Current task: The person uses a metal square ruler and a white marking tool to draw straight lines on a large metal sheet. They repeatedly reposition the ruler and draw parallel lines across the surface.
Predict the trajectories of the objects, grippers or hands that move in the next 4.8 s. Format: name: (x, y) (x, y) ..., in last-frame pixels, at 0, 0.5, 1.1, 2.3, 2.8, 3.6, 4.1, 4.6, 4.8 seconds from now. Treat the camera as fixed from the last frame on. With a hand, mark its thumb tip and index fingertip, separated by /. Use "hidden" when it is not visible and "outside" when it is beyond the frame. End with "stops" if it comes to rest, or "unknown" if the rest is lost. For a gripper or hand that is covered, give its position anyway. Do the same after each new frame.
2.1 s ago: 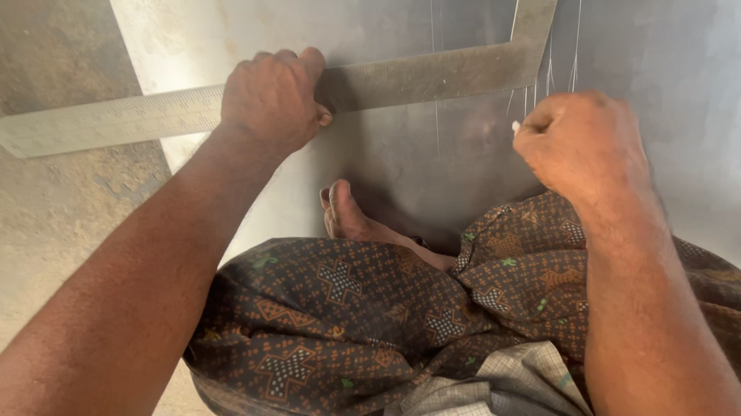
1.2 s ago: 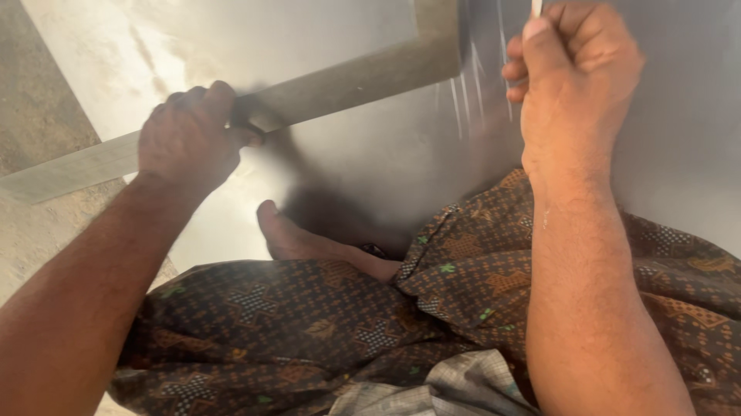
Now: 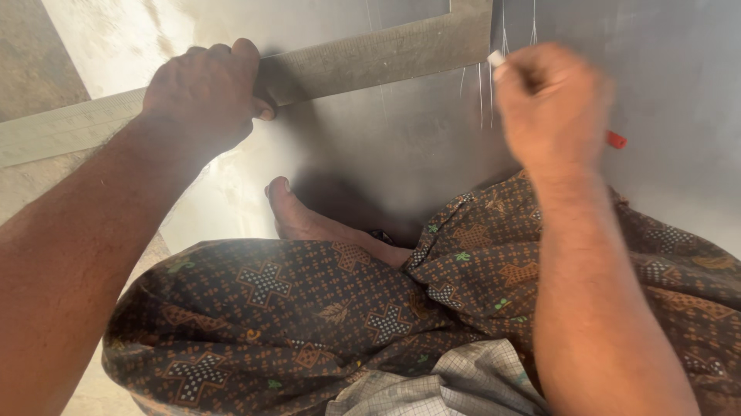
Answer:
L-shaped metal square ruler: (315, 70) (317, 71) (306, 75) (304, 77) (290, 85) outside outside outside outside
white chalk marking stick: (497, 60) (484, 84) (493, 26) (439, 3) outside outside outside outside outside
left hand: (269, 114)/(232, 80) (275, 112)/(235, 75) (276, 107)/(243, 76) (252, 118)/(214, 80) (233, 114)/(219, 81) (326, 352)/(270, 317) (304, 316)/(273, 287) (156, 66)/outside (165, 57)/(112, 1)
right hand: (504, 65)/(504, 65) (486, 86)/(485, 87) (491, 32)/(491, 25) (439, 43)/(417, 23) (353, 69)/(353, 51) outside outside outside outside

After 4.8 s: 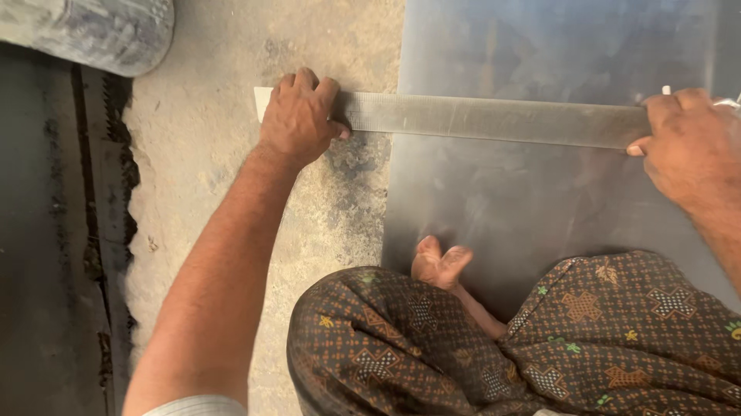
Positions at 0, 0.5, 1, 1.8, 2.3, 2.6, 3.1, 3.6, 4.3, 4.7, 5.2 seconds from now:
L-shaped metal square ruler: (538, 122) (520, 121) (524, 124) (511, 128) (514, 127) (512, 127) (533, 127) (523, 124) (520, 128) (522, 128) (529, 127)
white chalk marking stick: (666, 90) (674, 90) (423, 142) (402, 139) (407, 144) (404, 139) (456, 175) (673, 192) (674, 159) (671, 158) (666, 157)
left hand: (347, 133)/(327, 94) (343, 133)/(326, 97) (333, 104)/(329, 90) (337, 111)/(331, 87) (335, 111)/(331, 89) (336, 110)/(331, 88) (341, 118)/(337, 92) (340, 136)/(324, 105) (330, 138)/(308, 105) (332, 139)/(311, 107) (336, 138)/(314, 106)
right hand: (632, 139)/(656, 117) (630, 142)/(662, 113) (418, 152)/(428, 135) (402, 150)/(406, 152) (410, 154)/(412, 149) (408, 152)/(412, 150) (457, 185)/(466, 178) (674, 201)/(678, 200) (671, 166)/(675, 178) (668, 165)/(673, 179) (661, 170)/(668, 178)

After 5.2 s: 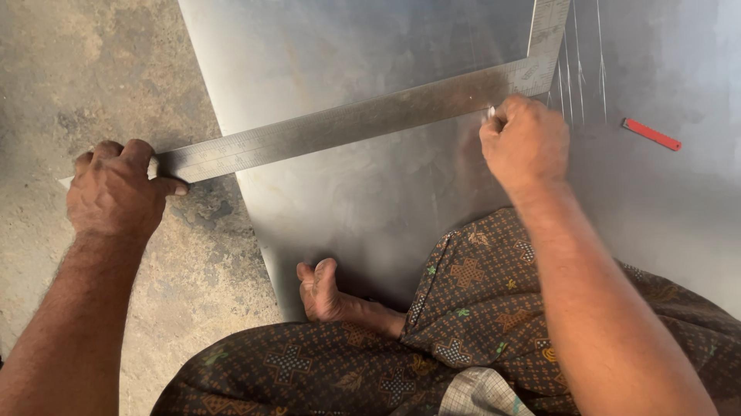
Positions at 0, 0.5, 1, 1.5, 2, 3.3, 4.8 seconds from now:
L-shaped metal square ruler: (380, 117) (382, 118) (383, 117) (382, 117) (383, 117) (379, 119) (336, 126)
white chalk marking stick: (491, 113) (495, 114) (488, 115) (479, 143) (486, 117) (446, 131) (515, 75)
left hand: (185, 193)/(148, 168) (187, 193)/(149, 163) (188, 194)/(151, 165) (187, 195)/(152, 165) (188, 194)/(151, 163) (184, 193)/(143, 161) (151, 200)/(115, 161)
right hand: (491, 126)/(499, 131) (497, 120)/(502, 124) (490, 120)/(492, 122) (494, 141)/(492, 142) (490, 123)/(495, 128) (449, 135)/(452, 142) (517, 78)/(509, 79)

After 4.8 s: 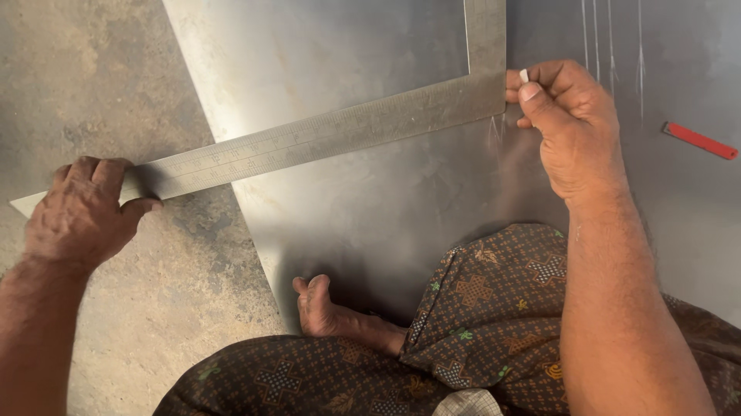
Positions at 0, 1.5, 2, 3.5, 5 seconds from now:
L-shaped metal square ruler: (330, 134) (341, 129) (339, 131) (341, 131) (302, 135)
white chalk marking stick: (524, 77) (399, 147) (406, 188) (413, 143) (489, 361)
left hand: (155, 208)/(119, 171) (170, 203)/(141, 167) (173, 202)/(146, 167) (173, 200)/(142, 165) (162, 181)/(153, 161)
right hand: (526, 81)/(517, 82) (402, 157)/(406, 164) (410, 189)/(414, 187) (415, 153)/(419, 159) (493, 387)/(499, 365)

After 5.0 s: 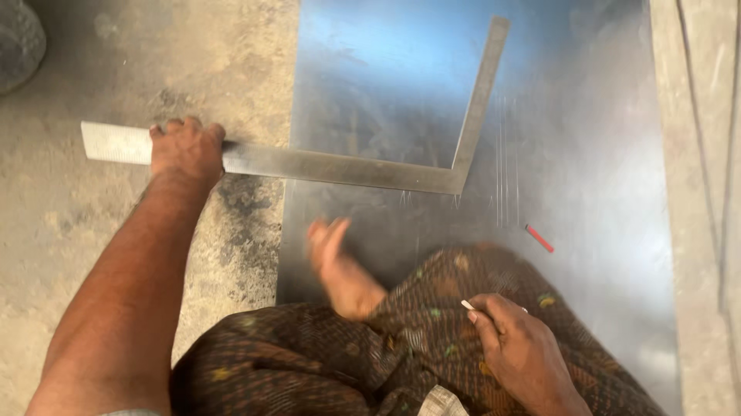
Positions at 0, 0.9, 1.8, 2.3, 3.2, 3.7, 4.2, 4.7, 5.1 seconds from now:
L-shaped metal square ruler: (338, 169) (363, 176) (418, 68) (422, 70) (425, 71) (388, 88) stops
white chalk marking stick: (468, 306) (460, 167) (521, 74) (526, 84) (523, 87) (513, 92) (499, 100) (497, 99) (473, 108)
left hand: (215, 162)/(213, 145) (206, 186)/(196, 159) (272, 68)/(257, 31) (273, 66)/(255, 34) (277, 64)/(259, 34) (278, 62)/(262, 35) (276, 63)/(259, 36) stops
right hand: (471, 318)/(471, 312) (462, 171)/(461, 174) (524, 64)/(522, 66) (529, 75)/(525, 74) (523, 79)/(520, 79) (514, 96)/(513, 98) (496, 103)/(499, 108) (494, 101)/(496, 107) (419, 141)/(419, 139)

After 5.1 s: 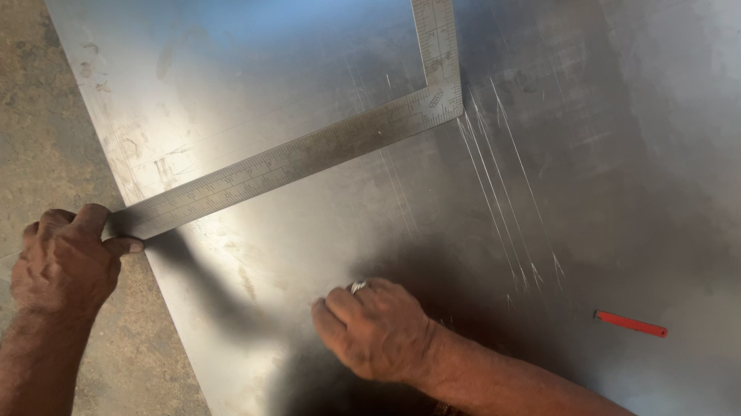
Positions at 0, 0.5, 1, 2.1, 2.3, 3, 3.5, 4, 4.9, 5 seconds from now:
L-shaped metal square ruler: (315, 151) (316, 152) (318, 152) (321, 151) (323, 149) (318, 154) (317, 154) (305, 155) (287, 165) (296, 163)
white chalk marking stick: (408, 180) (353, 244) (452, 136) (449, 137) (451, 126) (457, 158) (457, 131) (452, 86) (438, 100) (395, 140)
right hand: (323, 311)/(324, 301) (365, 250)/(374, 251) (456, 144)/(458, 154) (447, 145)/(452, 153) (454, 134)/(458, 145) (464, 158)/(469, 157) (454, 136)/(460, 141) (452, 95)/(457, 100) (435, 111)/(438, 104) (399, 141)/(405, 121)

